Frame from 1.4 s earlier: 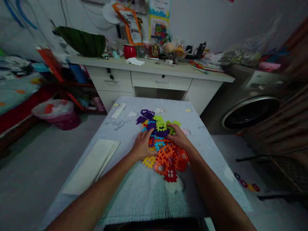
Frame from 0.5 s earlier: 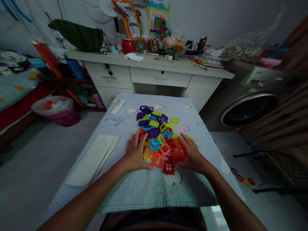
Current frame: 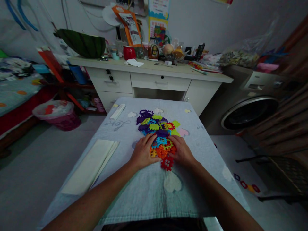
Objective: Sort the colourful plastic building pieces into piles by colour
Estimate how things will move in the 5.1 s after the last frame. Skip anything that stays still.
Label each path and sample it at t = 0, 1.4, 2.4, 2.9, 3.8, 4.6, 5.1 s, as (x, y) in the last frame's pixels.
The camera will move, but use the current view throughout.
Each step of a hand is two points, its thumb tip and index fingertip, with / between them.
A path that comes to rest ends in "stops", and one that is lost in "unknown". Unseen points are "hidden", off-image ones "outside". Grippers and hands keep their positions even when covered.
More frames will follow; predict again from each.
pile of colourful plastic building pieces: (159, 136) (158, 140) (158, 141) (158, 138) (155, 138) (150, 139) (151, 137)
left hand: (159, 159)/(157, 136) (162, 122)/(163, 116) (147, 166)/(141, 137) (151, 142)/(145, 124) (147, 121)/(143, 119) (140, 159)/(142, 137) (146, 157)/(139, 135)
right hand: (170, 153)/(168, 138) (168, 127)/(171, 120) (166, 115)/(169, 114) (154, 123)/(153, 113) (169, 157)/(173, 134) (155, 127)/(159, 115) (159, 113)/(160, 115)

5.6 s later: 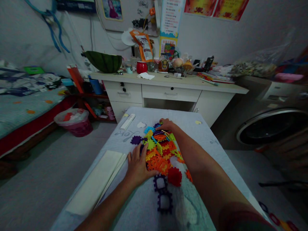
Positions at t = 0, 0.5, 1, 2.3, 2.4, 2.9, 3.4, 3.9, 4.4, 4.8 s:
left hand: (156, 171)/(147, 145) (159, 163)/(151, 138) (144, 153)/(147, 137) (167, 217)/(169, 166) outside/(171, 175) (162, 168)/(167, 152) (147, 138)/(141, 133) (166, 139)/(161, 135) (164, 183)/(167, 161) (152, 184)/(148, 154)
right hand: (156, 130)/(159, 123) (163, 132)/(162, 129) (177, 158)/(174, 152) (183, 146)/(180, 136) (186, 151)/(184, 138) (184, 162)/(181, 148) (184, 144)/(186, 135) (180, 148)/(182, 139) (182, 147)/(184, 137) (180, 149)/(179, 141)

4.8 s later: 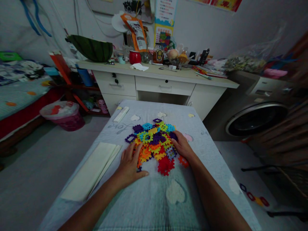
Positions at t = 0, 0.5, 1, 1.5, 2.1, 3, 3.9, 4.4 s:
left hand: (145, 172)/(141, 145) (152, 155)/(147, 138) (150, 153)/(147, 140) (150, 153)/(148, 140) (151, 153)/(148, 141) (151, 153)/(150, 141) stops

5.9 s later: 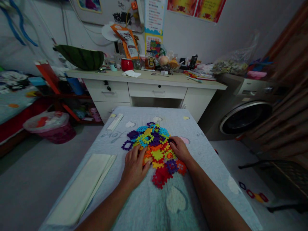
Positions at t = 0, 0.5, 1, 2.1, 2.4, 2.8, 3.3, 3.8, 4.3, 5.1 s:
right hand: (171, 144)/(168, 139) (172, 143)/(169, 139) (171, 143)/(168, 139) (173, 142)/(169, 136) (177, 140)/(174, 138) (173, 142)/(170, 140) (173, 143)/(170, 143) (173, 143)/(170, 140) (176, 143)/(173, 142) (176, 144)/(173, 143)

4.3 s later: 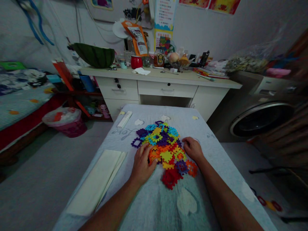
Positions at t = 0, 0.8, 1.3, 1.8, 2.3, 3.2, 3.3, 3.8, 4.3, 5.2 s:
solid purple plastic tile: (179, 141) (179, 141) (179, 141) (179, 141) (180, 139) (173, 115) (172, 114) (170, 115) stops
left hand: (154, 158)/(153, 147) (153, 159)/(154, 147) (154, 159)/(154, 148) (155, 159)/(154, 147) (154, 158)/(152, 147) (150, 139)/(145, 134) (150, 139)/(146, 134) (148, 139)/(145, 134) (149, 139)/(146, 134) (147, 137)/(146, 135)
right hand: (185, 143)/(182, 142) (186, 144)/(182, 143) (185, 144)/(181, 144) (183, 142)/(181, 140) (182, 142)/(181, 137) (177, 117)/(177, 116) (175, 117)/(175, 116) (176, 121)/(173, 119) (169, 121)/(168, 118) (166, 122)/(165, 121)

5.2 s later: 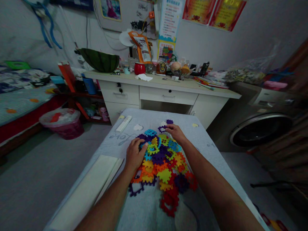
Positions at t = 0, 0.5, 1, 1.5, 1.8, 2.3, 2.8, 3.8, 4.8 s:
purple plastic square frame: (163, 129) (172, 123) (171, 122) stops
light blue plastic tile: (175, 146) (175, 146) (175, 146) (175, 146) (175, 146) (175, 146) (175, 146) (180, 147) (181, 145)
right hand: (166, 129)/(164, 128) (174, 123)/(177, 122) (173, 124)/(173, 123) (178, 129)/(175, 127) (173, 131)/(172, 126) (174, 129)/(172, 125) unknown

